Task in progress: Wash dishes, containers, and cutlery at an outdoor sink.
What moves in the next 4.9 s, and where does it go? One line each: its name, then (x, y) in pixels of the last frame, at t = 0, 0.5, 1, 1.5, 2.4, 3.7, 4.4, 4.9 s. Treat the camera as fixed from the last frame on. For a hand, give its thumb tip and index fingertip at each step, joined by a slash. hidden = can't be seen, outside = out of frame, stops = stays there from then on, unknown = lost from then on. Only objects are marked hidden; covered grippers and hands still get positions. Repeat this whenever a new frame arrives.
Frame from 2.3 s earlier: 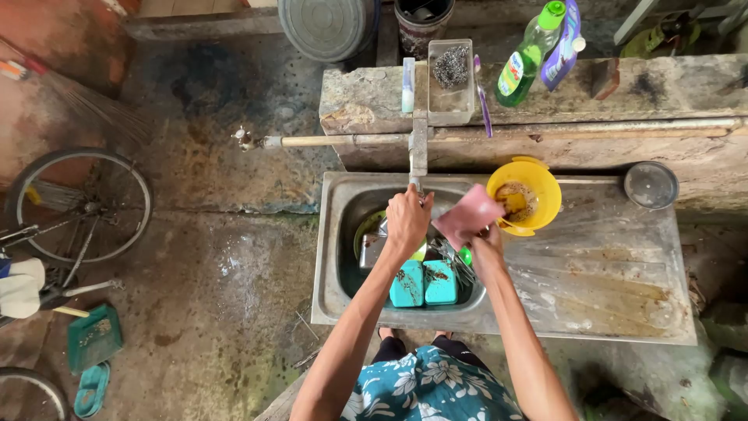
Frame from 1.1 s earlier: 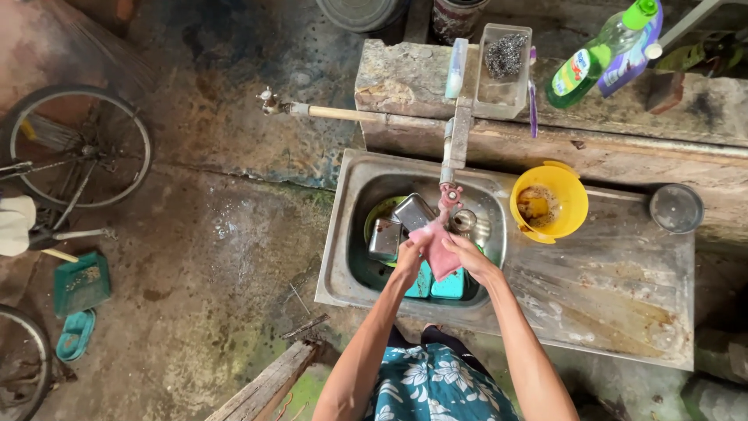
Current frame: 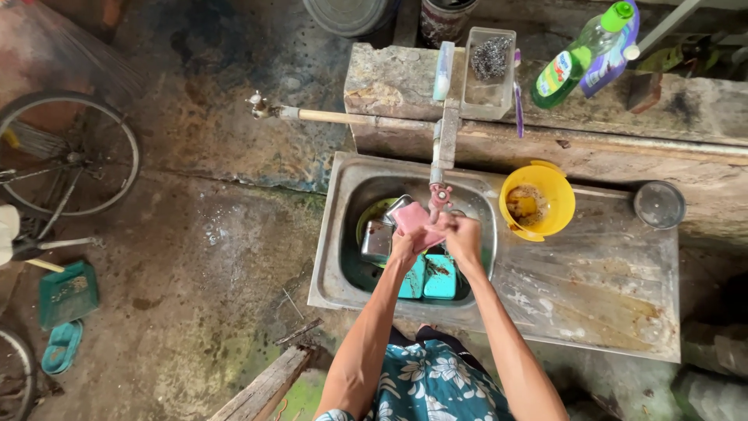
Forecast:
pink sponge: (417, 225) (441, 225) (433, 234) (410, 235) (432, 235) (415, 225) (413, 234) (426, 231)
green dish soap bottle: (576, 60) (576, 60) (580, 56) (505, 133) (549, 124) (550, 164) (578, 57) (567, 70)
left hand: (422, 227)/(420, 220) (421, 209)/(441, 206) (406, 223)/(432, 213) (371, 229)/(402, 209) (384, 226)/(417, 201) (365, 214)/(419, 187) (416, 234)/(416, 219) (435, 225)/(432, 225)
right hand: (444, 219)/(439, 213) (507, 170)/(502, 179) (571, 43)/(587, 36) (482, 142)/(452, 134) (509, 180)/(445, 154) (531, 162)/(536, 156) (570, 46)/(597, 37) (560, 93)/(597, 83)

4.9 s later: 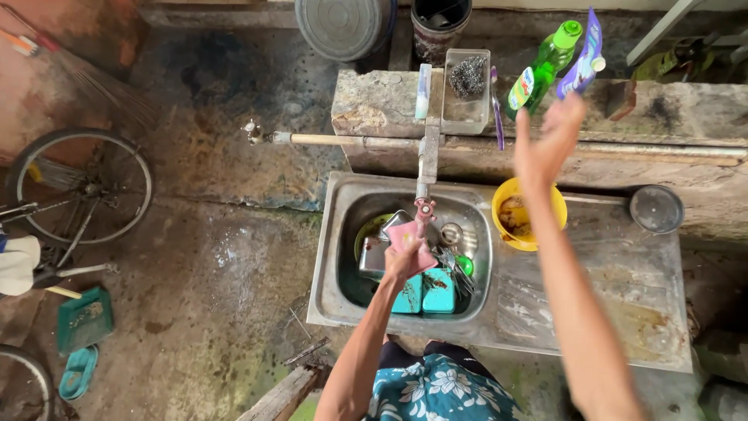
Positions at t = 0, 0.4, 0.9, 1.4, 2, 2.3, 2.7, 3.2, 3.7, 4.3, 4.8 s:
pink sponge: (411, 247) (430, 243) (439, 254) (429, 239) (459, 298) (460, 304) (466, 293) (476, 267) (465, 275) (442, 273) (442, 274)
teal plastic container: (407, 294) (407, 294) (407, 294) (403, 290) (400, 297) (404, 293) (420, 256) (408, 246) (402, 256) (424, 268) (420, 274)
left hand: (419, 240)/(418, 241) (433, 237)/(432, 233) (434, 217)/(437, 213) (383, 280)/(380, 255) (398, 301)/(388, 291) (402, 302)/(386, 285) (403, 246)/(399, 247) (388, 243)/(401, 240) (381, 267)/(394, 257) (412, 258)/(418, 263) (419, 295)/(408, 286)
right hand: (518, 110)/(551, 100) (443, 225)/(431, 230) (427, 245)/(425, 248) (415, 240)/(419, 231) (444, 292)/(450, 290) (447, 297)/(453, 296) (455, 286)/(456, 285) (468, 263)/(469, 261) (458, 272)/(454, 271) (447, 253)/(441, 246) (432, 275)/(434, 264)

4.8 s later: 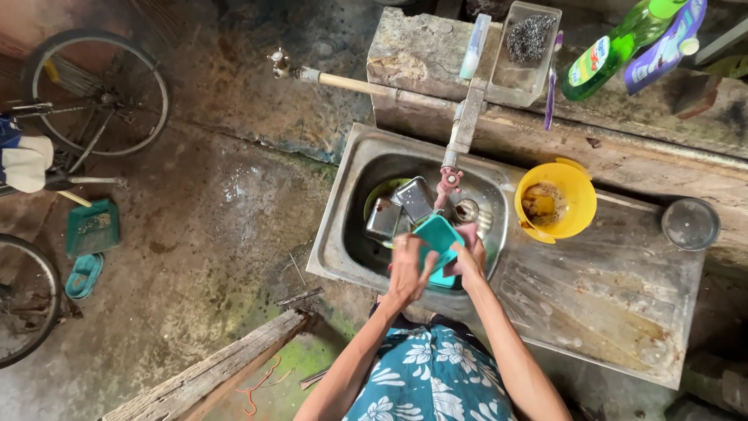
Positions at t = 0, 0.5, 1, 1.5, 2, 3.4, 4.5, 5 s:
pink sponge: (464, 243) (446, 244) (413, 250) (380, 249) (375, 235) (378, 237) (379, 225) (385, 250)
teal plastic container: (438, 241) (416, 248) (384, 236) (387, 235) (388, 240) (387, 219) (378, 217) (374, 218)
left hand: (442, 258)/(433, 247) (409, 260)/(398, 239) (386, 223)/(375, 238) (363, 235)/(383, 239) (350, 230)/(384, 222) (349, 211)/(378, 209) (351, 208)/(371, 219) (341, 207)/(365, 205)
right hand: (454, 242)/(457, 232) (437, 254)/(447, 236) (420, 244)/(412, 241) (380, 249)/(380, 247) (370, 242)/(374, 225) (376, 248)/(367, 230) (371, 234)/(364, 225) (394, 255)/(369, 238)

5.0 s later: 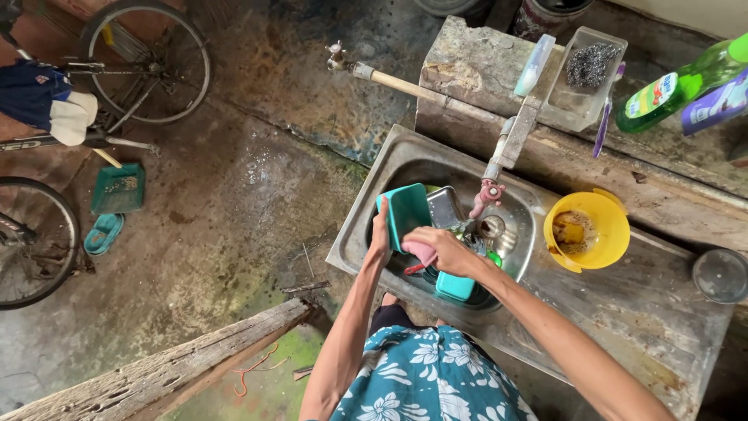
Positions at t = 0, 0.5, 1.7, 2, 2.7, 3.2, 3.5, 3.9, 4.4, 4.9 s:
pink sponge: (420, 249) (422, 254) (430, 257) (427, 256) (419, 212) (422, 221) (416, 235) (417, 250) (413, 240) (414, 242)
teal plastic container: (406, 216) (407, 219) (413, 223) (413, 220) (420, 228) (421, 231) (417, 222) stops
left hand: (380, 200)/(402, 201) (388, 199)/(406, 209) (400, 195)/(415, 209) (396, 192)/(414, 211) (394, 213)/(418, 219) (398, 213)/(419, 223) (387, 207)/(411, 215) (382, 208)/(413, 205) stops
right hand: (427, 255)/(406, 234) (428, 260)/(411, 246) (431, 256)/(436, 254) (433, 252)/(425, 249) (411, 219)/(406, 215) (413, 225)/(408, 219) (412, 238)/(408, 226) (430, 258)/(411, 244) (415, 234)/(408, 227) (427, 242)/(419, 234)

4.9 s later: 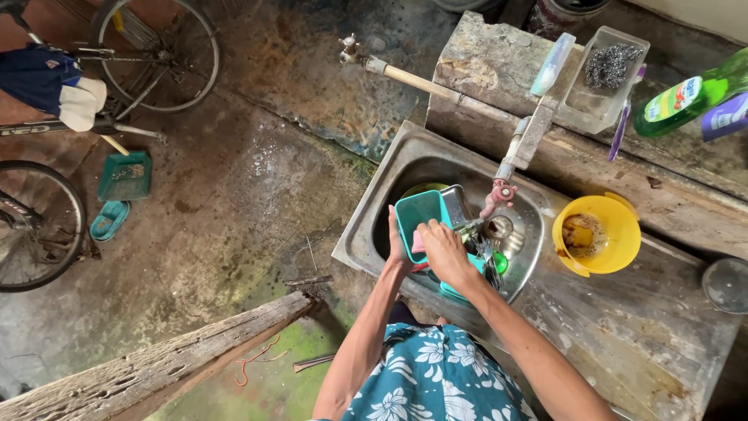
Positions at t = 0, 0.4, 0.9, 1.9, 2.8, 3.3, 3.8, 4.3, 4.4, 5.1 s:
pink sponge: (420, 241) (420, 233) (433, 214) (415, 222) (431, 211) (426, 248) (443, 234) (459, 222) (442, 229) (435, 234)
left hand: (388, 210)/(422, 207) (392, 215)/(424, 218) (391, 220)/(423, 210) (388, 210)/(412, 202) (403, 207)/(431, 218) (396, 196)/(429, 202) (386, 193)/(414, 203) (386, 193)/(406, 196) (394, 198)/(406, 199) (394, 208)/(400, 216)
right hand: (433, 242)/(425, 233) (419, 240)/(413, 233) (449, 201)/(435, 204) (417, 231)/(408, 205) (420, 226)/(424, 217) (443, 254)/(417, 244) (421, 250)/(423, 234) (450, 230)/(460, 214) (461, 234)/(455, 209) (413, 244)/(444, 207)

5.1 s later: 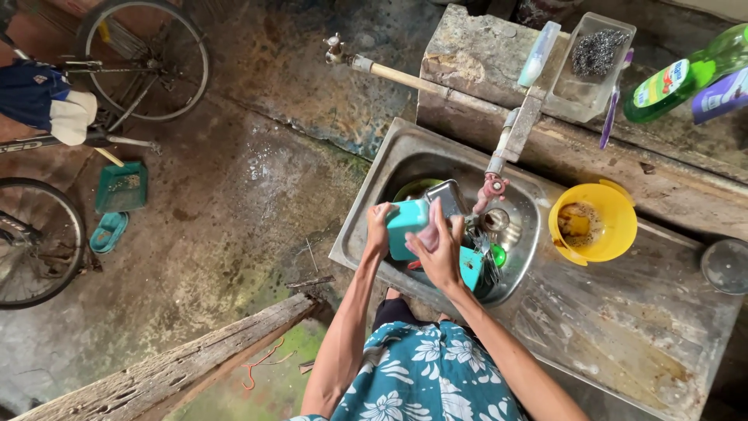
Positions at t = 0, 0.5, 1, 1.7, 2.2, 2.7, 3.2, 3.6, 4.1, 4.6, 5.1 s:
pink sponge: (430, 229) (436, 207) (441, 211) (438, 200) (440, 209) (425, 213) (434, 203) (435, 206) (417, 208) (448, 194) (422, 204)
teal plastic container: (409, 228) (414, 239) (410, 225) (412, 222) (417, 230) (410, 230) (399, 216) (414, 222) (409, 222) (410, 219) (410, 231)
left hand: (389, 205)/(396, 212) (399, 210)/(403, 214) (372, 207)/(383, 215) (385, 185)/(387, 213) (409, 205)/(400, 225) (396, 193)/(395, 220) (361, 196)/(374, 194) (402, 183)/(398, 214) (400, 182)/(399, 211) (374, 190)/(386, 210) (403, 199)/(402, 222)
right hand: (409, 240)/(438, 202) (433, 198)/(424, 200) (430, 202)/(429, 210) (435, 204)/(429, 182) (431, 202)/(426, 211) (417, 211)/(414, 207) (431, 201)/(420, 206) (420, 197)/(421, 211) (414, 199)/(412, 202) (454, 186)/(437, 203) (406, 200)/(413, 204)

